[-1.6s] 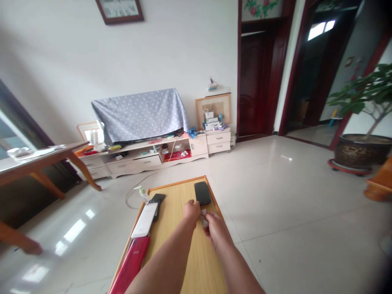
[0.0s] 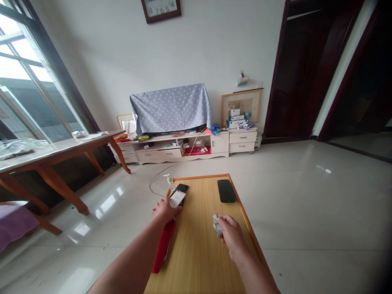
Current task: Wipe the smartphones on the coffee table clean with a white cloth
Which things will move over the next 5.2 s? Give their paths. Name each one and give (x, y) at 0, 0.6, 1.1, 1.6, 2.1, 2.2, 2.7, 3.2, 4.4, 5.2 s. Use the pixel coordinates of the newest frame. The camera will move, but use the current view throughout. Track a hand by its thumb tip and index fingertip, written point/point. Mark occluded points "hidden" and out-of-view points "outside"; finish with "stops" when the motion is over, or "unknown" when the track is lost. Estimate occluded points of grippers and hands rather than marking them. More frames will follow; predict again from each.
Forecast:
white cloth: (217, 224) (217, 226) (217, 225) (219, 223) (219, 223) (219, 223) (227, 230) (234, 234) (214, 259) (213, 252)
pale pinkish-white smartphone: (175, 202) (187, 208) stops
black smartphone with white sticker on back: hidden (175, 198) (175, 198) (176, 198) (178, 200) (181, 204) (213, 242) (212, 244) (206, 268) (205, 265)
left hand: (180, 206)/(171, 200) (192, 213)/(183, 205) (195, 207)/(187, 206) (181, 202)/(174, 202) (181, 204)/(172, 201) (184, 208)/(174, 205) (203, 238)/(202, 248) (204, 246)/(194, 236) (203, 288)/(200, 258) (204, 284)/(198, 257)
right hand: (218, 217)/(217, 220) (217, 219)/(217, 221) (218, 218)/(218, 220) (220, 217)/(219, 220) (219, 217)/(218, 219) (220, 217)/(219, 219) (227, 221)/(226, 225) (235, 228)/(232, 228) (220, 255)/(216, 254) (214, 273)/(207, 254)

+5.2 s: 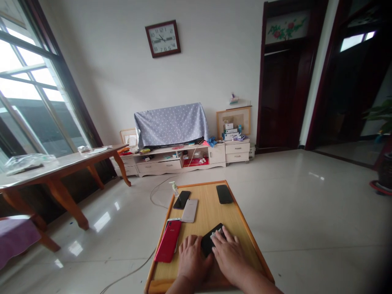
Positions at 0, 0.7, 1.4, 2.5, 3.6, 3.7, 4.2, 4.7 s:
white cloth: (216, 234) (222, 227) (216, 225) (227, 231) (209, 236) (212, 230) (228, 232) (221, 229)
right hand: (217, 248)/(212, 237) (217, 235)/(216, 231) (212, 236)/(209, 229) (223, 241)/(221, 235) (208, 245)/(204, 238) (210, 239)/(206, 234) (226, 246)/(223, 237) (219, 242)/(215, 234)

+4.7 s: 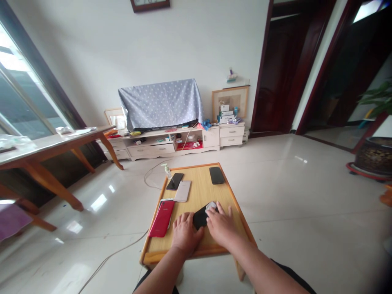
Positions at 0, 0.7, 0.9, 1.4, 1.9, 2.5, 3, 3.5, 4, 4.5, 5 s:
white cloth: (211, 207) (209, 203) (214, 204) (212, 222) (213, 230) (204, 215) (200, 215) (205, 208) (201, 213) (209, 205) (210, 201)
left hand: (200, 228)/(195, 214) (199, 228)/(195, 214) (195, 226)/(192, 212) (197, 224)/(195, 219) (203, 225)/(195, 213) (201, 227)/(198, 212) (199, 225)/(196, 217) (200, 227)/(196, 214) (196, 227)/(192, 211) (198, 227)/(188, 209) (198, 226)/(189, 207)
right hand: (209, 218)/(205, 211) (207, 214)/(202, 209) (216, 208)/(213, 208) (213, 216)/(211, 218) (214, 221)/(212, 222) (208, 211)/(205, 210) (205, 213)/(202, 214) (209, 211)/(204, 211) (200, 222)/(197, 214) (206, 212)/(204, 207) (204, 207)/(201, 204)

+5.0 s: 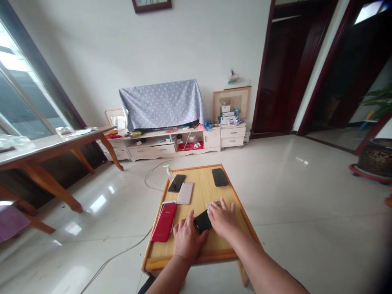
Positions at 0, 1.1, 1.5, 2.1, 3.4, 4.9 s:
white cloth: (216, 204) (213, 212) (224, 210) (217, 219) (215, 210) (209, 204)
left hand: (203, 232)/(193, 211) (204, 232)/(195, 214) (205, 232)/(197, 216) (204, 232)/(197, 216) (204, 232)/(197, 218) (201, 232)/(191, 212)
right hand: (209, 212)/(206, 207) (211, 224)/(207, 221) (220, 221)/(217, 215) (224, 211)/(220, 211) (218, 212)/(216, 213) (206, 213)/(204, 208)

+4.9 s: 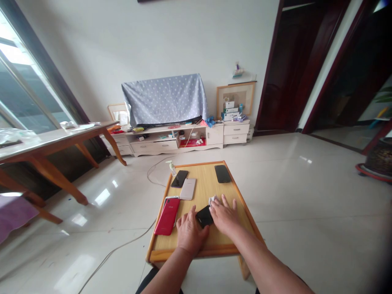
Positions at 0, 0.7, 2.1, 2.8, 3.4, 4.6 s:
white cloth: (213, 200) (204, 218) (206, 214) (221, 201) (221, 204) (220, 215)
black smartphone with white sticker on back: (206, 216) (212, 212) (213, 211) (210, 212) (213, 211) (218, 212)
left hand: (204, 227)/(195, 207) (202, 225)/(196, 208) (201, 225)/(198, 211) (205, 225)/(199, 210) (208, 224)/(202, 211) (208, 226)/(203, 211)
right hand: (210, 209)/(208, 204) (205, 223)/(200, 217) (205, 221)/(202, 214) (216, 208)/(214, 203) (217, 213)/(214, 207) (216, 224)/(214, 215)

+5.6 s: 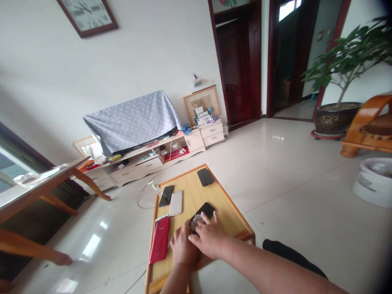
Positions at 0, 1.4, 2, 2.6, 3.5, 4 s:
white cloth: (196, 222) (204, 204) (194, 212) (204, 210) (203, 208) (202, 205)
right hand: (192, 232)/(193, 222) (197, 210)/(198, 210) (190, 217)/(189, 218) (199, 220)/(199, 214) (197, 215)/(197, 211) (196, 212)/(197, 210)

